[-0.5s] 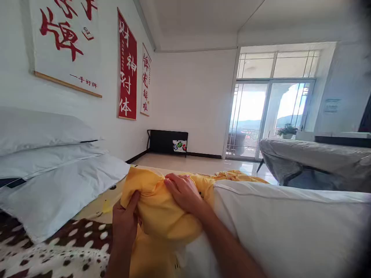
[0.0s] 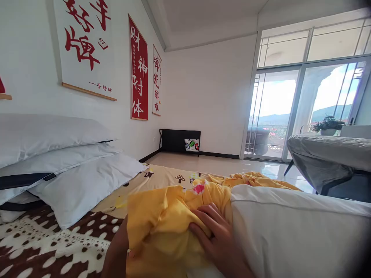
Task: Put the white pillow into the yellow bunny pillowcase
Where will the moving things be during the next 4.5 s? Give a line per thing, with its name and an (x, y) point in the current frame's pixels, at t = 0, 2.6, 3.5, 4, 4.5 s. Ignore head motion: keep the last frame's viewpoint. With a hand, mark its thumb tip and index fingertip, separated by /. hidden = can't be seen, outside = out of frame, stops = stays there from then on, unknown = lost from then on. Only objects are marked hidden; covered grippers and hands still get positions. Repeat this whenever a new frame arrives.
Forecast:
yellow bunny pillowcase: (169, 224) (195, 208) (196, 210) (177, 215) (152, 238)
white pillow: (290, 236) (308, 243) (312, 242) (310, 242) (284, 251)
right hand: (191, 224)/(188, 215) (198, 233)/(196, 237) (196, 237)/(200, 249) (188, 236)/(190, 246) (148, 193)/(147, 181)

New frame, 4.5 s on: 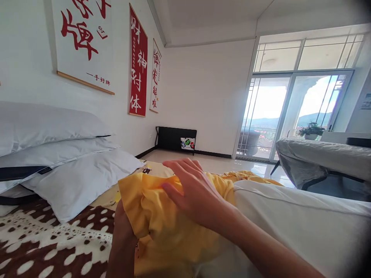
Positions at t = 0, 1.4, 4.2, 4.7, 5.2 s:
yellow bunny pillowcase: (171, 224) (163, 224) (169, 246) (163, 240) (171, 230)
white pillow: (290, 228) (266, 234) (282, 230) (270, 234) (278, 239)
left hand: (144, 195)/(140, 199) (126, 202)/(123, 203) (114, 209)/(114, 227) (113, 201)/(107, 203) unknown
right hand: (167, 185)/(164, 173) (143, 172)/(164, 184) (132, 209)/(141, 212) (137, 208)/(132, 203) (164, 198)/(180, 200)

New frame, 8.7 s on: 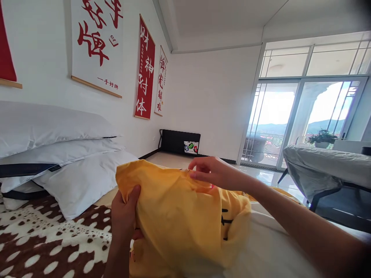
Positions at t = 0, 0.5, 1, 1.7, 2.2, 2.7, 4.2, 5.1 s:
yellow bunny pillowcase: (177, 216) (177, 216) (183, 212) (182, 214) (175, 216) (165, 207) (188, 234) (180, 230)
white pillow: (275, 247) (290, 253) (297, 258) (297, 263) (308, 265) (295, 272) outside (287, 269)
left hand: (139, 184)/(137, 188) (126, 186)/(124, 192) (129, 183)/(128, 188) (130, 181)/(127, 183) (233, 264)/(241, 252) (193, 214)/(205, 207) (168, 205)/(172, 197) (157, 211)/(162, 206)
right hand: (188, 176)/(192, 178) (204, 192)/(206, 193) (222, 165)/(237, 173) (229, 180)/(232, 188) (242, 168)/(249, 177) (231, 197)/(229, 189) outside (212, 199)/(206, 203)

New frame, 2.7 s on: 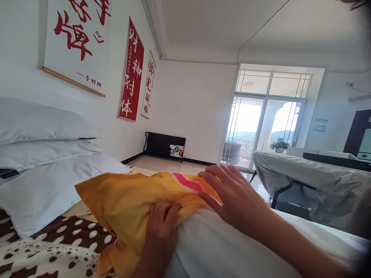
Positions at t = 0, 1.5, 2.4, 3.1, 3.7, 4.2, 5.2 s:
yellow bunny pillowcase: (142, 208) (162, 232) (157, 230) (162, 230) (156, 229) (159, 236) (160, 251)
white pillow: (243, 251) (261, 250) (240, 251) (282, 270) outside outside outside
left hand: (169, 214)/(180, 206) (145, 206)/(149, 198) (134, 214)/(141, 209) (142, 202)/(139, 197) (143, 199)/(137, 196) (148, 189)/(144, 195) (145, 206)/(141, 210)
right hand: (201, 195)/(201, 188) outside (188, 199)/(182, 203) (197, 202)/(190, 199) (191, 195)/(189, 199) (171, 194)/(169, 190) (159, 202)/(151, 202)

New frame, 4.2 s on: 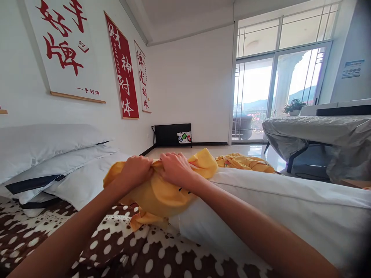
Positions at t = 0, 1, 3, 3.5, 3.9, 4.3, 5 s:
white pillow: (261, 220) (256, 218) (248, 210) (249, 211) (250, 212) stops
left hand: (149, 167)/(147, 171) (147, 176)/(146, 179) (137, 181)/(128, 184) (125, 175)/(119, 179) (123, 185)/(127, 186) (130, 187)/(133, 190) (137, 186)/(128, 190)
right hand: (165, 167)/(164, 165) (156, 173)/(152, 174) (157, 163)/(167, 165) (165, 172)/(173, 173) (166, 171)/(166, 174) (165, 177)/(162, 181) (165, 173)/(164, 176)

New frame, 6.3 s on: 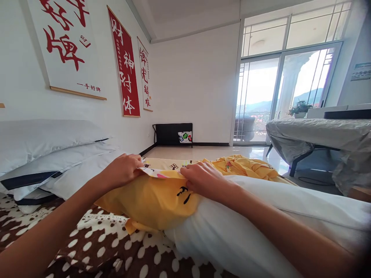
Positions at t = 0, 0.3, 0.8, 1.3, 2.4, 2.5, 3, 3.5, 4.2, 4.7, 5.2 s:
yellow bunny pillowcase: (157, 199) (156, 203) (156, 200) (150, 175) (146, 189) (146, 188) (151, 184) (153, 187) (152, 180) (153, 179) (155, 176)
white pillow: (249, 225) (248, 222) (255, 228) (239, 218) (244, 219) (240, 218) (245, 217) (243, 214) (242, 207) (242, 203) (241, 203)
left hand: (145, 169)/(142, 175) (175, 175)/(174, 170) (170, 169)/(170, 172) (168, 149)/(163, 149) (171, 160)/(166, 163) (169, 159)/(165, 163) (165, 158)/(153, 161) (169, 161)/(158, 162) (160, 157)/(159, 159) (163, 159)/(159, 162) (156, 155)/(152, 152)
right hand: (193, 178)/(190, 181) (193, 170)/(189, 172) (215, 184)/(220, 179) (232, 165)/(240, 165) (175, 177)/(172, 171) (177, 172)/(175, 164) (208, 177)/(207, 175) (203, 177)/(206, 167) (173, 208)/(166, 197) (193, 185)/(188, 172) (200, 196)/(192, 179)

